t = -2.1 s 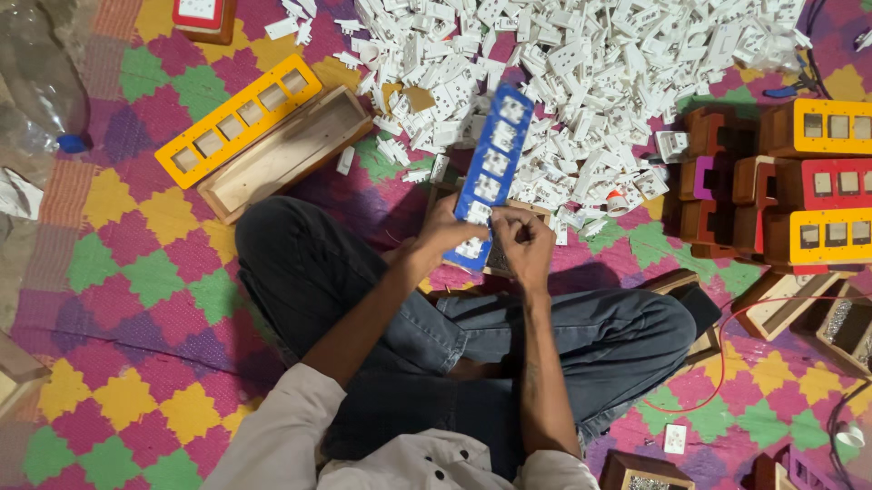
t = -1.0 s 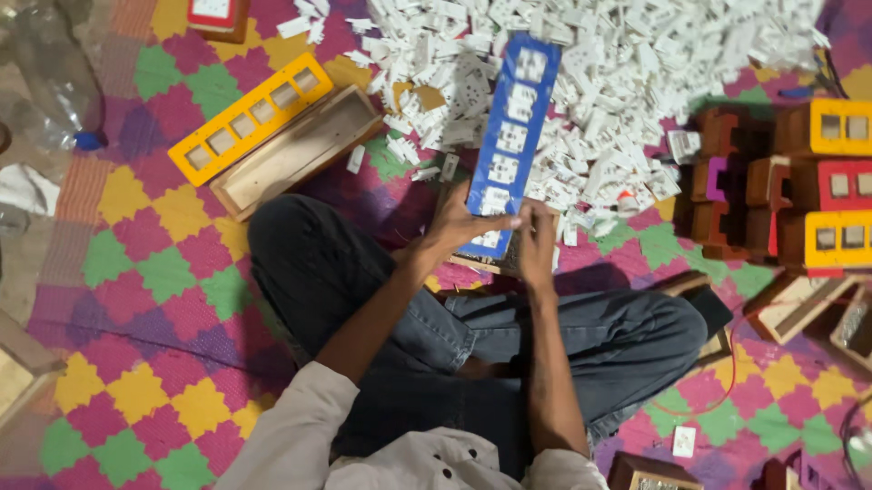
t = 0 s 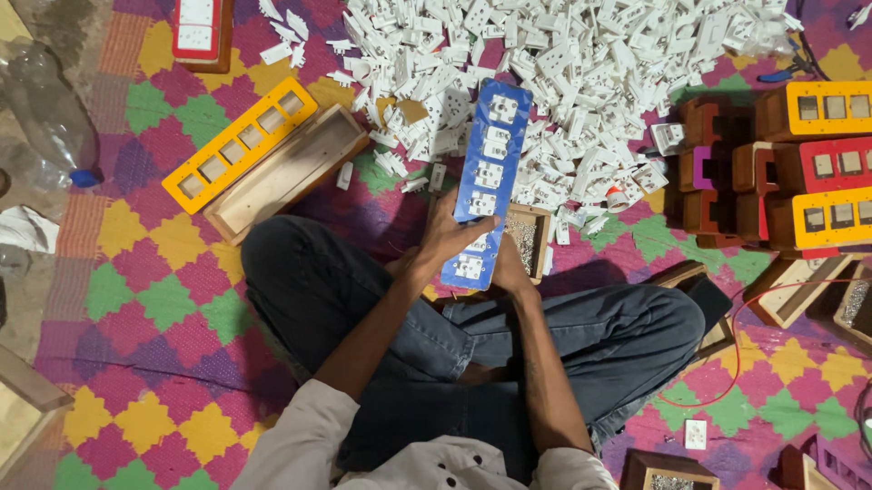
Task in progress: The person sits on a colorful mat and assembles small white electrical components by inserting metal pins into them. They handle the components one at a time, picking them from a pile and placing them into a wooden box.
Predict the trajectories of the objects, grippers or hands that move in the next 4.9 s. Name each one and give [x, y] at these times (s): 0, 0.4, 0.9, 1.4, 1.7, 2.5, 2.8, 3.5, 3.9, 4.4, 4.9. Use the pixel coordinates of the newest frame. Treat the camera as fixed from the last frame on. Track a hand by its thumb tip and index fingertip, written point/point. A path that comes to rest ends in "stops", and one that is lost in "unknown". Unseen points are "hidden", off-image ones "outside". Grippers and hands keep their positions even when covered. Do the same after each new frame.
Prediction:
blue switchboard panel with white switches: [488, 184] [488, 187] [490, 191] [487, 191] [476, 190] [476, 193] [487, 196] [474, 201] [475, 202] [457, 167] [470, 190]
left hand: [496, 220]/[488, 195] [495, 222]/[486, 196] [497, 225]/[488, 195] [491, 225]/[487, 203] [488, 218]/[482, 199] [484, 221]/[479, 200] [488, 228]/[481, 196] [478, 222]/[475, 204] [480, 227]/[479, 207] [471, 209]/[454, 181] [484, 208]/[474, 173]
right hand: [473, 248]/[466, 235] [498, 225]/[493, 221] [499, 221]/[502, 204] [521, 217]/[506, 235] [507, 244]/[501, 237] [518, 213]/[515, 210] [497, 221]/[494, 215] [489, 224]/[497, 219] [486, 226]/[493, 221] [492, 226]/[487, 219] [477, 230]/[470, 223]

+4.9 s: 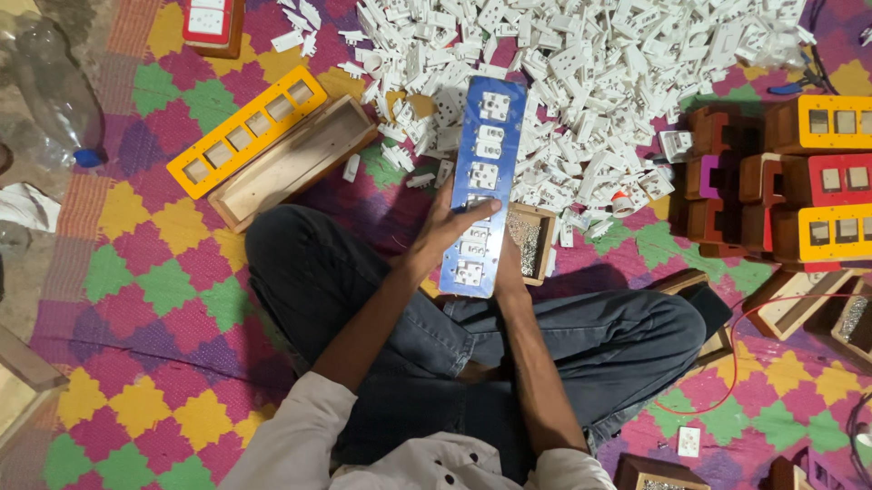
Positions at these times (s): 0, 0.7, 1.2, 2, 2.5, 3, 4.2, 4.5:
blue switchboard panel with white switches: [482, 188] [501, 213] [500, 214] [487, 212] [493, 215] [496, 212] [483, 212] [487, 215]
left hand: [496, 206]/[487, 171] [509, 237]/[509, 197] [507, 237]/[507, 203] [498, 230]/[494, 200] stops
right hand: [485, 228]/[478, 221] [513, 222]/[512, 206] [527, 203]/[512, 211] [518, 222]/[516, 215] [516, 218]/[512, 215] [513, 219]/[510, 212] [499, 221]/[508, 211] [501, 221]/[513, 211]

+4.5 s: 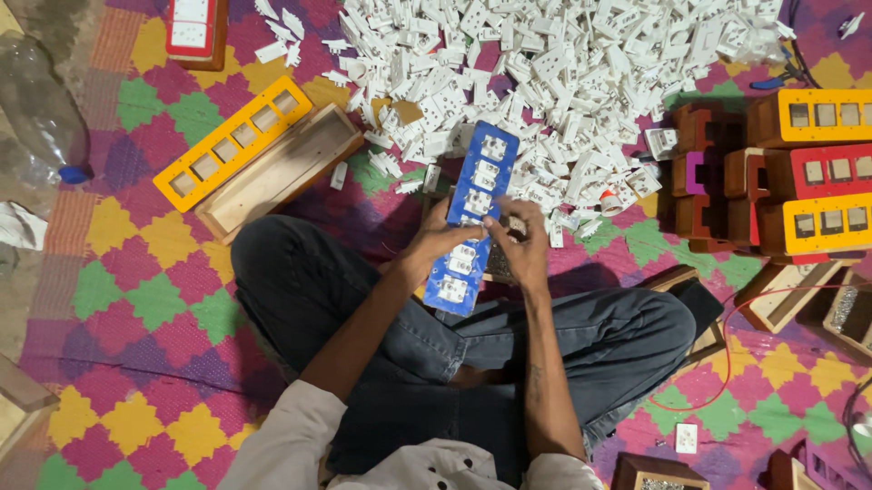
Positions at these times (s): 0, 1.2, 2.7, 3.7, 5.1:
blue switchboard panel with white switches: [473, 218] [473, 236] [481, 238] [467, 232] [473, 240]
left hand: [482, 232]/[481, 205] [486, 243]/[485, 215] [492, 247]/[493, 216] [482, 239]/[474, 215] [485, 242]/[493, 225]
right hand: [487, 223]/[499, 212] [513, 215]/[501, 212] [526, 211]/[509, 223] [496, 239]/[493, 232] [493, 224]/[506, 219]

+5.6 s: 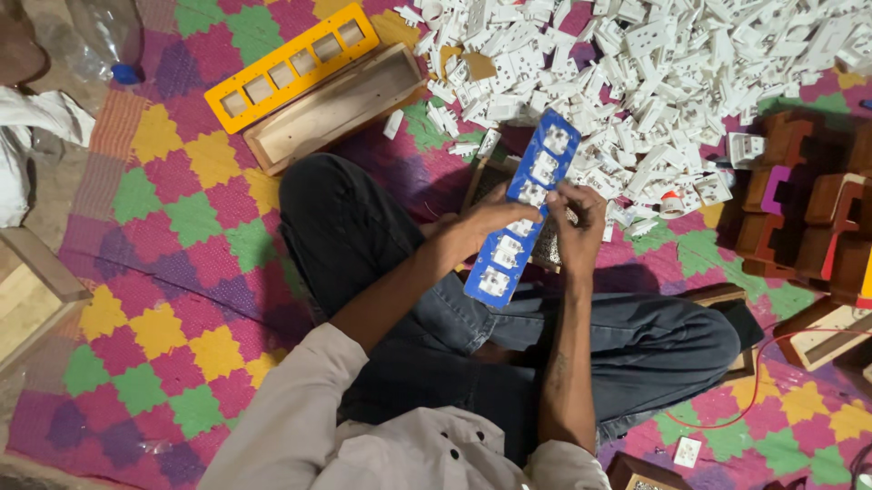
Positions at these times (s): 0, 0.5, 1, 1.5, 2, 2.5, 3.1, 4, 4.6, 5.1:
blue switchboard panel with white switches: [525, 210] [529, 206] [524, 228] [520, 226] [524, 228] [506, 209] [508, 218] [512, 214] [502, 206] [500, 223]
left hand: [541, 213]/[545, 193] [524, 170]/[561, 183] [539, 184]/[557, 204] [535, 182]/[553, 209] [546, 195]/[567, 198] [513, 165]/[523, 188] [522, 174]/[533, 186] [518, 159]/[545, 189] [506, 151]/[528, 180] [506, 153]/[525, 182]
right hand: [552, 196]/[560, 191] [508, 222]/[513, 206] [566, 207]/[559, 207] [565, 198]/[546, 197] [582, 195]/[565, 214] [533, 231]/[536, 218] [552, 197]/[552, 192] [547, 191]/[554, 187] [528, 206]/[527, 203] [516, 205]/[510, 214]

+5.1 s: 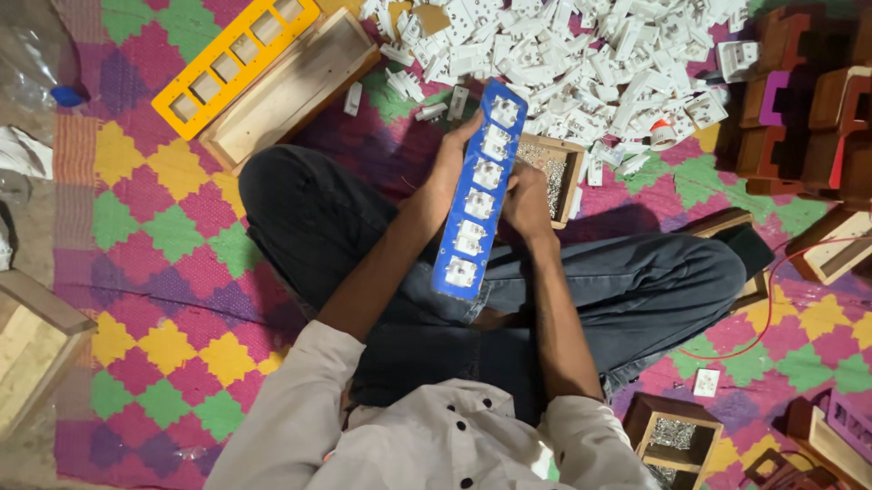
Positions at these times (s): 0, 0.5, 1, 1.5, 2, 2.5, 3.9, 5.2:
left hand: [479, 109]/[504, 138] [493, 109]/[516, 140] [509, 123]/[531, 164] [508, 125]/[540, 154] [499, 117]/[523, 129] [506, 126]/[531, 153] [514, 130]/[524, 162] [508, 121]/[525, 148]
right hand: [500, 165]/[496, 174] [496, 175]/[489, 174] [546, 153]/[536, 137] [584, 139]/[557, 170] [491, 185]/[501, 171] [551, 151]/[546, 149] [566, 152]/[553, 166] [543, 145]/[548, 136]

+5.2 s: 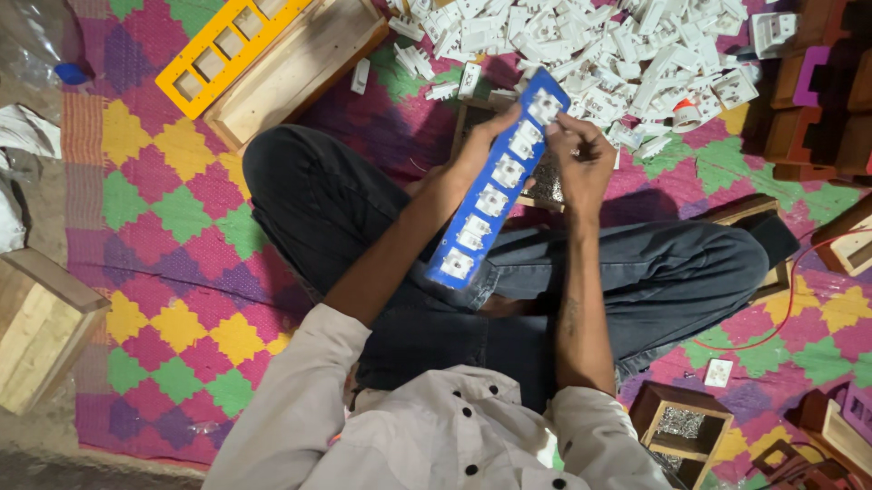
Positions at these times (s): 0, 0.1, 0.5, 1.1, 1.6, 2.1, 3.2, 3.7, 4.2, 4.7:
blue switchboard panel with white switches: [500, 182] [498, 184] [498, 178] [498, 183] [498, 185] [497, 182] [329, 52] [311, 93] [284, 157] [284, 157]
left hand: [516, 104]/[534, 132] [509, 101]/[534, 139] [508, 100]/[530, 127] [511, 105]/[530, 135] [525, 113]/[536, 144] [505, 99]/[535, 128] [374, 6]/outside unknown
right hand: [554, 128]/[559, 119] [544, 130]/[555, 126] [561, 129]/[563, 134] [557, 136]/[557, 131] [558, 129]/[566, 115] [542, 130]/[553, 132] [510, 153]/[515, 146] [519, 145]/[523, 135] outside outside

